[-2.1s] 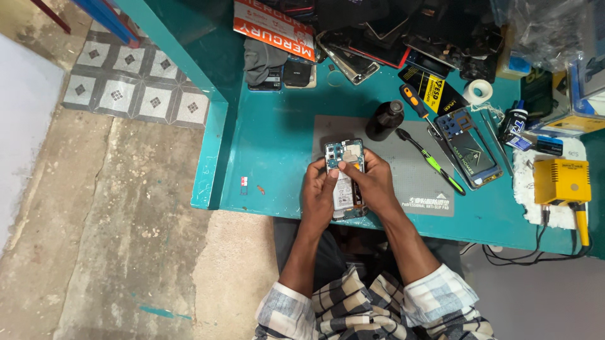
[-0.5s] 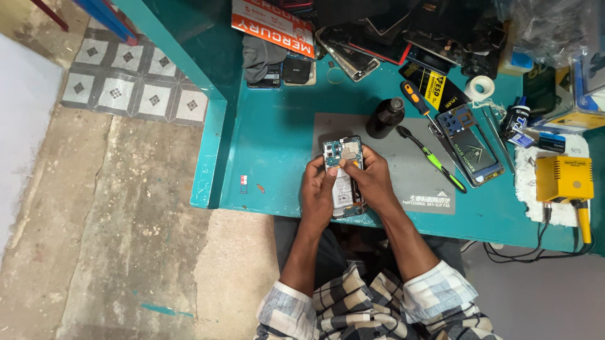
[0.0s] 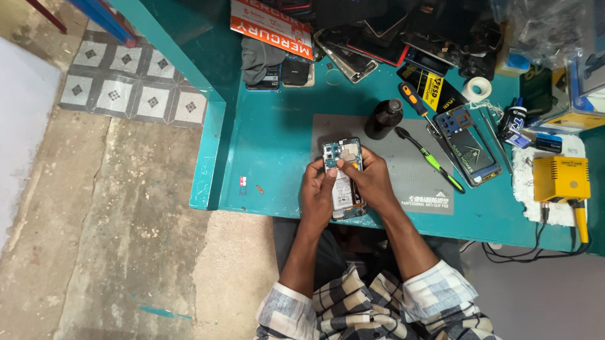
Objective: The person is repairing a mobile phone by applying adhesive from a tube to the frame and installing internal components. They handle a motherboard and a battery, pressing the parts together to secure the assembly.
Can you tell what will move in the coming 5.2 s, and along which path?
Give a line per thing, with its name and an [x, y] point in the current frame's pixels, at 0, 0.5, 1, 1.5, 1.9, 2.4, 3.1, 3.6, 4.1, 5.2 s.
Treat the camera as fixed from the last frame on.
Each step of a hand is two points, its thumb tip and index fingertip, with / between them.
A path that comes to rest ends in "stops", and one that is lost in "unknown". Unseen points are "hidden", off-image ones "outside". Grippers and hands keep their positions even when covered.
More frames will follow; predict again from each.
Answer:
left hand: [333, 171]/[332, 161] [330, 170]/[329, 161] [325, 166]/[325, 157] [317, 165]/[317, 154] [321, 166]/[319, 151] [342, 176]/[328, 142] [336, 164]/[324, 140] [334, 164]/[345, 155] [339, 166]/[349, 151] [339, 166]/[351, 155]
right hand: [336, 160]/[337, 156] [335, 161]/[336, 154] [335, 160]/[333, 148] [347, 206]/[346, 169] [346, 203]/[351, 164] [351, 202]/[359, 166] [346, 212]/[345, 185] [371, 186]/[372, 153] [367, 164]/[346, 137] [358, 171]/[347, 139]

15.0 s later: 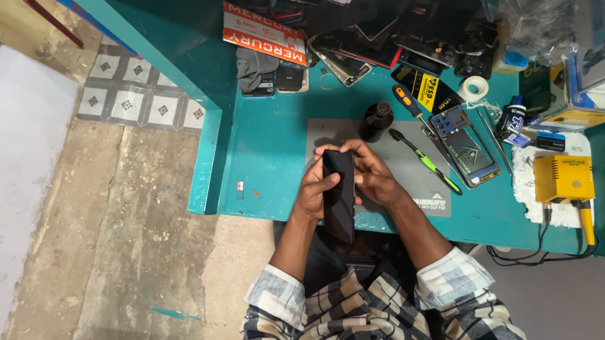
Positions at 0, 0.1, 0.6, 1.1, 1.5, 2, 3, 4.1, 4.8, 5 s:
left hand: [336, 173]/[343, 155] [336, 174]/[343, 154] [335, 174]/[343, 155] [335, 174]/[342, 157] [334, 175]/[344, 159] [335, 176]/[344, 156] [335, 175]/[344, 156] [336, 179]/[348, 159] [340, 185]/[355, 167] [340, 184]/[354, 167]
right hand: [357, 179]/[341, 149] [356, 179]/[341, 149] [354, 180]/[340, 150] [355, 180]/[340, 150] [358, 179]/[340, 149] [358, 179]/[340, 150] [357, 183]/[342, 154] [357, 184]/[342, 155] [359, 194]/[351, 163] [360, 194]/[351, 163]

